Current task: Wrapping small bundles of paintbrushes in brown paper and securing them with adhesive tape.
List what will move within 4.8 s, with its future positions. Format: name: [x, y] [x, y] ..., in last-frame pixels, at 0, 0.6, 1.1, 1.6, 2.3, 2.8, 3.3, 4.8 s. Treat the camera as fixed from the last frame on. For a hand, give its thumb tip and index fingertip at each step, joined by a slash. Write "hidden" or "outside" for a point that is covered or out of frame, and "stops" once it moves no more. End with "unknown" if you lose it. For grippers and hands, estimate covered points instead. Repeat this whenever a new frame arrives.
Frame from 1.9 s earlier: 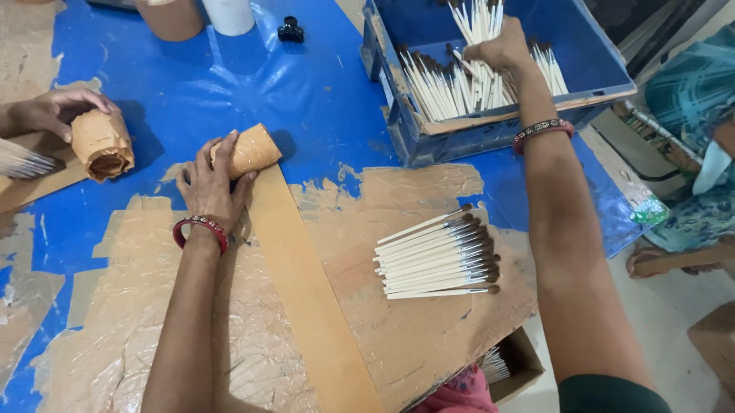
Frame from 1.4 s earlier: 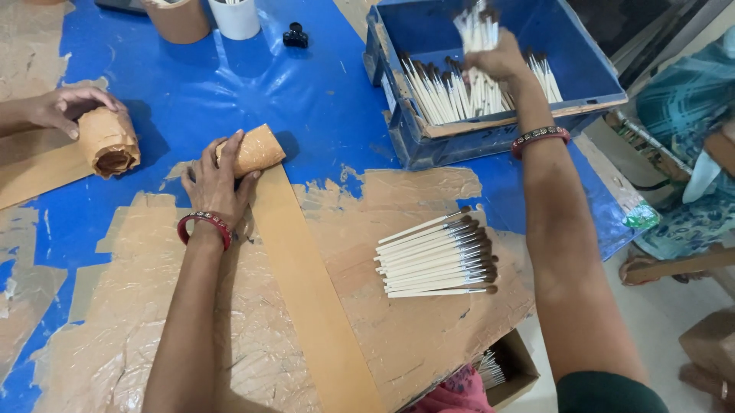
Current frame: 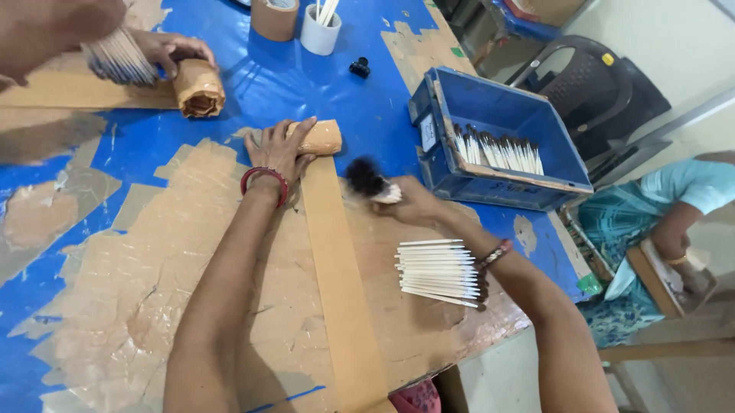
bundle of wooden-handled paintbrushes: [374, 185] [335, 157] [333, 152] [322, 168] [329, 200] [384, 292] [404, 379] [355, 263]
right hand: [374, 214]/[374, 204] [360, 166]/[342, 129] [315, 122]/[327, 126] [301, 147]/[313, 142] [301, 199]/[311, 190] [372, 293]/[392, 298] [407, 389]/[413, 385] [339, 257]/[356, 265]

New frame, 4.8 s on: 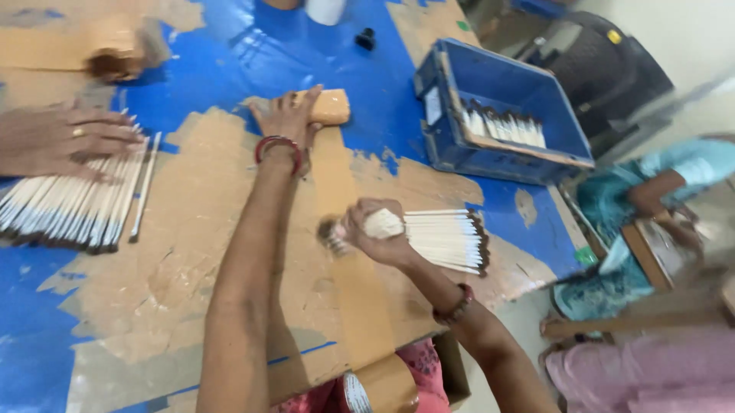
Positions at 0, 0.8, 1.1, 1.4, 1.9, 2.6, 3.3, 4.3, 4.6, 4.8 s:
bundle of wooden-handled paintbrushes: [362, 228] [403, 291] [365, 192] [350, 108] [351, 180] [418, 337] [347, 148] [514, 224] [514, 220] [508, 225]
rolled-up wad of brown tape: [320, 108] [321, 105] [321, 104] [315, 102] [321, 104] [321, 105] [325, 104] [316, 119] [323, 125] [325, 133]
left hand: [318, 126]/[316, 87] [319, 124]/[317, 84] [319, 122]/[316, 84] [314, 122]/[315, 84] [318, 124]/[317, 84] [317, 122]/[316, 83] [319, 125]/[318, 83] [309, 140]/[317, 102] [318, 140]/[323, 114] [325, 127]/[316, 124]
right hand: [346, 222]/[362, 230] [385, 289]/[395, 290] [343, 175]/[359, 171] [329, 82]/[344, 89] [340, 164]/[350, 165] [412, 342]/[423, 338] [325, 126]/[339, 124] [486, 208]/[496, 200] [481, 200]/[508, 189] [476, 203]/[506, 192]

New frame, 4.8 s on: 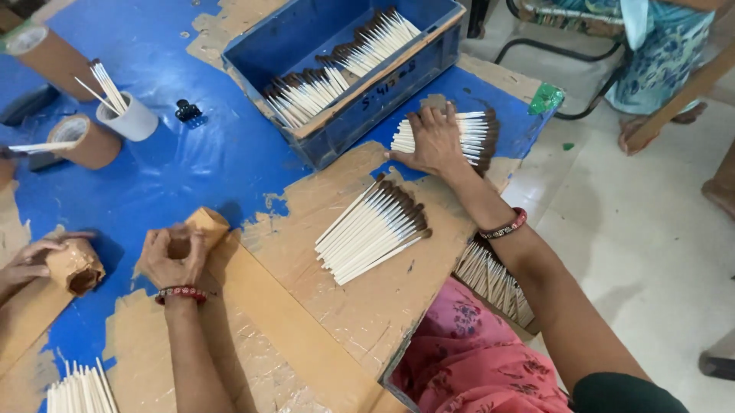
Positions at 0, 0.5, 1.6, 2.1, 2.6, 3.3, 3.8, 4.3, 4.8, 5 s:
rolled-up wad of brown tape: [199, 233] [222, 245] [293, 337] [299, 348] [339, 367] [351, 387] [328, 359] [193, 223] [183, 203] [184, 205]
roll of brown packing tape: [389, 407] [389, 407] [389, 407] [389, 407] [389, 407] [402, 412] outside outside [410, 394] [413, 388]
left hand: [193, 230]/[184, 233] [216, 230]/[204, 225] [297, 322]/[280, 331] [290, 320]/[279, 320] [365, 361]/[332, 334] [385, 387]/[353, 355] [340, 377]/[307, 335] [214, 236]/[178, 212] [202, 215]/[160, 197] [202, 216]/[157, 195]
right hand: [386, 158]/[412, 115] [395, 149]/[417, 103] outside outside outside outside outside outside unknown

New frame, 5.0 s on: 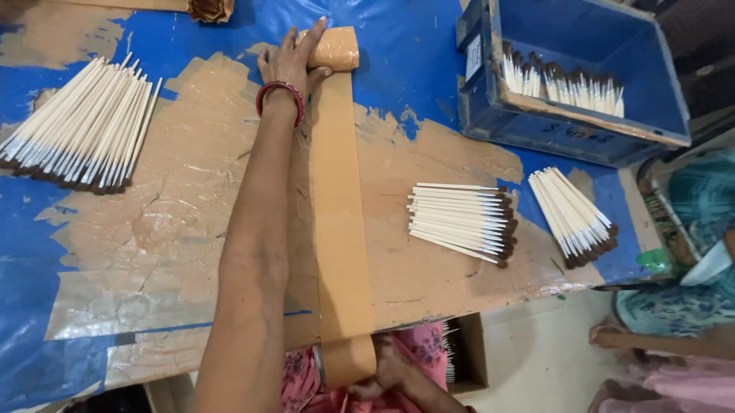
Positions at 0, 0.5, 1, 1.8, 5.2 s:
bundle of wooden-handled paintbrushes: [462, 221] [462, 221] [450, 215] [504, 161] [376, 167]
rolled-up wad of brown tape: [328, 49] [330, 48] [334, 46] [331, 54] [326, 70]
left hand: [328, 73]/[322, 20] [327, 74]/[312, 19] [328, 71]/[318, 19] [320, 76]/[323, 31] [318, 82]/[304, 54]
right hand: [354, 389]/[351, 359] [447, 296]/[456, 296] [439, 243]/[433, 178] [460, 173]/[454, 170] [375, 211]/[386, 217]

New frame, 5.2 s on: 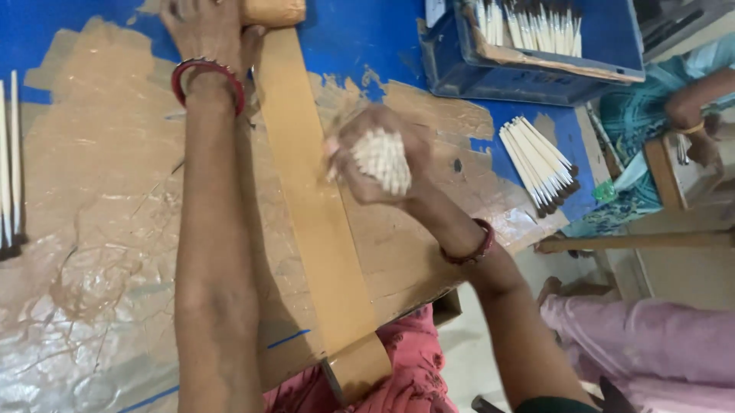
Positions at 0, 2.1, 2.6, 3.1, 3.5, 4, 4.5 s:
bundle of wooden-handled paintbrushes: [540, 165] [540, 165] [540, 165] [540, 165] [540, 165] [531, 184] [523, 185]
bundle of wooden-handled paintbrushes: [374, 161] [427, 269] [435, 281] hidden hidden hidden hidden
rolled-up wad of brown tape: [269, 9] hidden hidden [253, 2] outside outside outside
right hand: [380, 214]/[393, 220] [406, 287]/[401, 269] [391, 287]/[398, 271] [426, 268]/[440, 261] [542, 220]/[560, 219] [508, 186]/[533, 139] [500, 174]/[523, 153]

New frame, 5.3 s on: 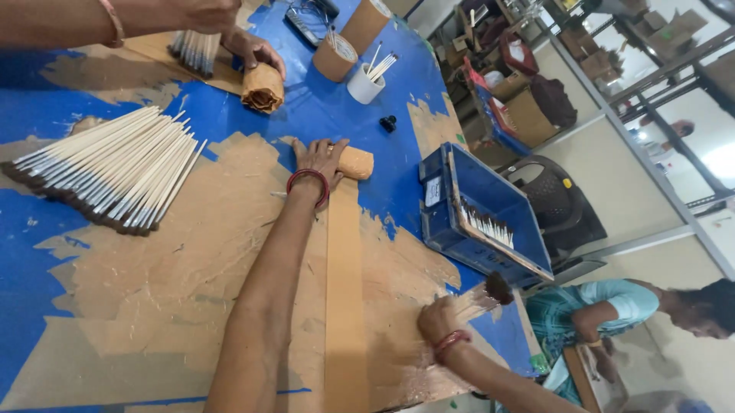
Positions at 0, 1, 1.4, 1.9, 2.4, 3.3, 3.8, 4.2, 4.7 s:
bundle of wooden-handled paintbrushes: [469, 305] [365, 178] [376, 219] outside [373, 347] [375, 179] [375, 306] outside [401, 387]
right hand: [438, 313]/[440, 308] [360, 154]/[373, 160] [382, 193]/[390, 196] outside [378, 345]/[399, 355] [373, 147]/[380, 158] [375, 295]/[375, 300] outside [398, 367]/[412, 384]

